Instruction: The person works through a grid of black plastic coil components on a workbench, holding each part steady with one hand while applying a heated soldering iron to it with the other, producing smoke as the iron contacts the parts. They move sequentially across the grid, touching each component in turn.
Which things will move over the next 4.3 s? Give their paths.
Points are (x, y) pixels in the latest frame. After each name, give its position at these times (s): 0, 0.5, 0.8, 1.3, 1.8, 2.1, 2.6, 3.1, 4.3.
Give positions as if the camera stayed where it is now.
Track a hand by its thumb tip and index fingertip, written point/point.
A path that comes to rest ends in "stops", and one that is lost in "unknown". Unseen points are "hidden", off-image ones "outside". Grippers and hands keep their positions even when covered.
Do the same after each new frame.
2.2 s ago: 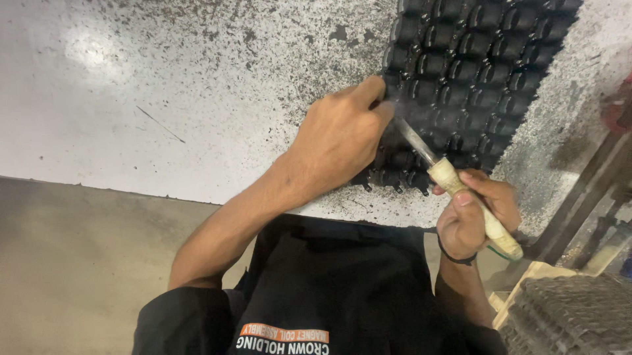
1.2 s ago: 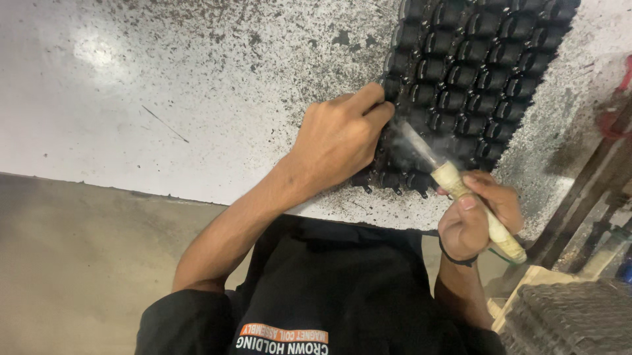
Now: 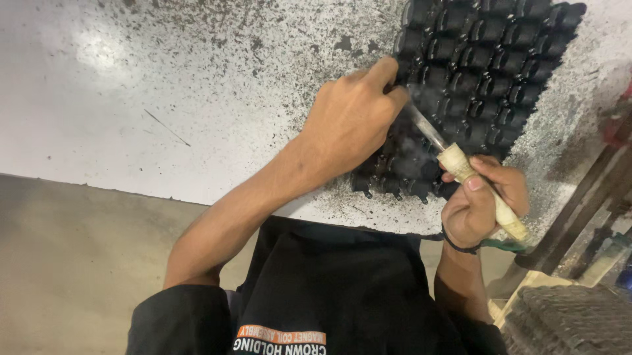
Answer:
soldering iron with cream handle: (459, 166) (459, 165) (456, 167) (464, 168) (464, 167) (480, 170) (469, 144) (470, 142) (478, 140)
left hand: (382, 104)/(389, 98) (390, 107)/(386, 103) (384, 109)/(385, 103) (383, 108)/(383, 106) (381, 102)/(384, 100) (385, 106)/(394, 94) (389, 74)/(410, 53) (394, 81)/(397, 72) (393, 77)/(400, 71)
right hand: (479, 177)/(479, 165) (479, 180)/(481, 166) (474, 181)/(478, 169) (481, 183)/(483, 170) (483, 182)/(486, 167) (504, 189)/(505, 180) (490, 160)/(493, 145) (492, 156)/(495, 142) (500, 156)/(502, 142)

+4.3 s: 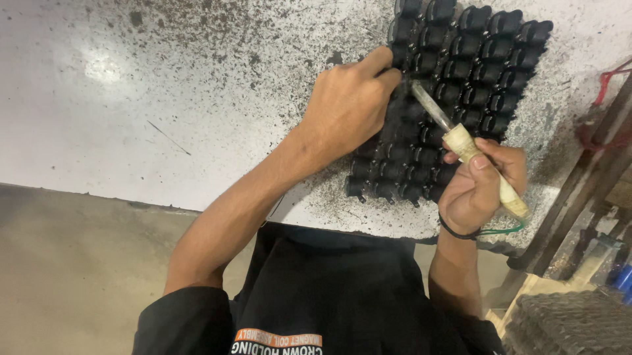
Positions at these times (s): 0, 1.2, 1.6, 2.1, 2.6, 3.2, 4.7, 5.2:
soldering iron with cream handle: (463, 146) (462, 125) (460, 125) (461, 122) (465, 124) (464, 121) (482, 83) (488, 81)
left hand: (382, 89)/(388, 83) (379, 62)/(387, 55) (390, 65)/(397, 56) (394, 63)/(394, 61) (395, 67)/(392, 63) (390, 64)/(398, 55) (386, 35)/(399, 23) (398, 33)/(402, 28)
right hand: (485, 160)/(486, 147) (482, 137)/(483, 124) (479, 137)/(482, 125) (481, 133)/(481, 122) (486, 135)/(487, 122) (482, 137)/(487, 123) (503, 90)/(501, 79) (512, 87)/(508, 76)

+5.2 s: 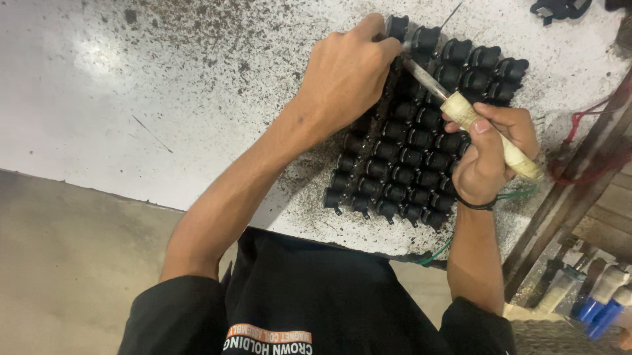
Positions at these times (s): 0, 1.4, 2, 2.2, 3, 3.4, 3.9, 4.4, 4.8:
soldering iron with cream handle: (463, 113) (460, 113) (465, 94) (463, 94) (470, 93) (464, 93) (465, 92) (507, 113) (495, 116)
thin solder wire: hidden hidden (256, 196) (255, 200) (256, 203) (267, 193) (263, 198) (304, 224) (347, 252)
left hand: (382, 60)/(386, 55) (378, 57)/(385, 52) (387, 2)/outside (376, 37)/(394, 30) (392, 42)/(395, 37) (386, 38)/(389, 38) (384, 38)/(392, 25) (557, 77)/(591, 52) (436, 348)/(459, 336)
right hand: (484, 121)/(482, 111) (481, 123)/(480, 114) (483, 102)/(484, 92) (482, 102)/(482, 92) (491, 103)/(491, 93) (488, 103)/(487, 96) (483, 102)/(483, 94) (526, 125)/(523, 116) (516, 128)/(511, 121)

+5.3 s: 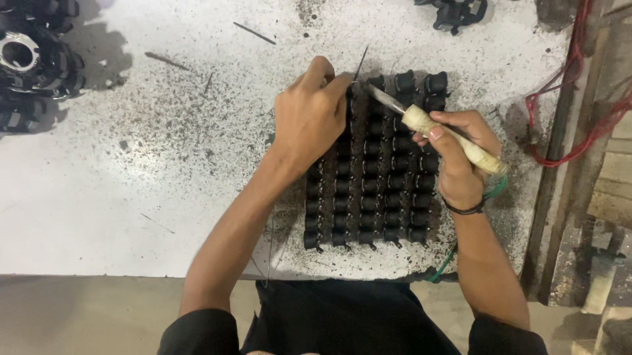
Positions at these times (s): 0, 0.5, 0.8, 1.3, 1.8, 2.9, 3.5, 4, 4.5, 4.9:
soldering iron with cream handle: (423, 122) (423, 122) (424, 122) (424, 123) (443, 121) (432, 141) (427, 141) (464, 152) (428, 162) (425, 166)
thin solder wire: (271, 242) (272, 239) (273, 243) (273, 250) (271, 251) (273, 255) (271, 255) (266, 254) (269, 262) (272, 258)
left hand: (338, 85)/(351, 73) (342, 88)/(346, 85) (341, 95)/(344, 88) (338, 86)/(346, 81) (339, 84)/(341, 79) (347, 114)/(347, 113) (341, 109)/(346, 105) (335, 118)/(334, 108) (343, 135)/(350, 125) (344, 132)/(349, 125)
right hand: (437, 126)/(437, 119) (438, 125)/(436, 119) (440, 125)/(437, 117) (440, 125)/(440, 118) (462, 127)/(460, 116) (453, 145)/(449, 138) (452, 145)/(448, 141) (481, 161)/(477, 153) (448, 169)/(444, 164) (444, 173)/(444, 165)

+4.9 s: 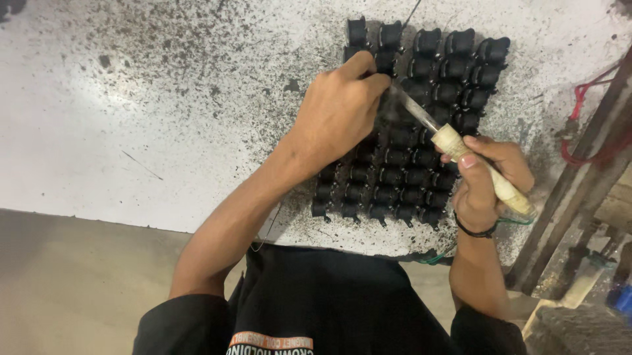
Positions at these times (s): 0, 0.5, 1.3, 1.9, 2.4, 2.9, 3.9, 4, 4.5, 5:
soldering iron with cream handle: (453, 145) (464, 143) (468, 164) (458, 165) (459, 172) (454, 173) (445, 195) (449, 191) (445, 190) (441, 196)
left hand: (374, 93)/(382, 85) (375, 94)/(379, 85) (367, 106)/(375, 93) (371, 123)/(376, 114) (372, 119)/(377, 112) (371, 122)/(375, 114) (369, 147)/(374, 135) (368, 150)/(375, 135) (365, 145)/(371, 134) (369, 146)/(370, 138)
right hand: (473, 155)/(474, 147) (480, 157)/(483, 149) (497, 174)/(497, 162) (481, 174)/(476, 168) (476, 181)/(476, 172) (481, 183)/(483, 173) (463, 206)/(464, 193) (470, 205)/(466, 194) (465, 203)/(465, 192) (464, 211)/(468, 200)

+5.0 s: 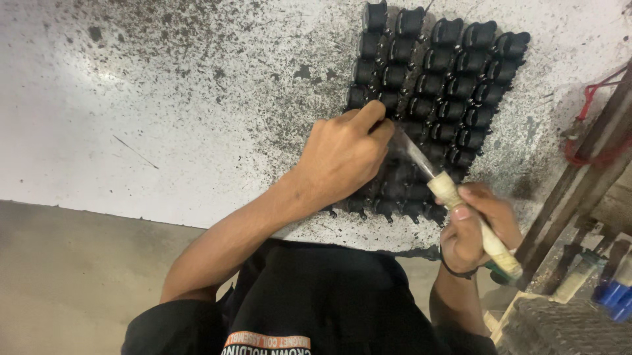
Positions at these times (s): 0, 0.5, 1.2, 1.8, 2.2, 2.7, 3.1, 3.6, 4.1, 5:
soldering iron with cream handle: (448, 193) (449, 197) (438, 216) (441, 213) (437, 216) (429, 220) (434, 236) (437, 229) (439, 235) (451, 240)
left hand: (379, 140)/(380, 131) (373, 138)/(381, 127) (362, 161)/(376, 145) (369, 167)/(379, 149) (365, 157)/(375, 145) (371, 159)/(377, 149) (352, 187)/(369, 169) (360, 190)/(369, 169) (354, 188)/(370, 167) (362, 181)/(367, 170)
right hand: (471, 208)/(475, 197) (457, 212)/(466, 200) (453, 231)/(457, 221) (459, 228)/(463, 215) (457, 232)/(464, 220) (442, 237)/(451, 225) (448, 255)/(454, 240) (455, 244)/(454, 229) (447, 253)/(452, 241) (461, 257)/(464, 245)

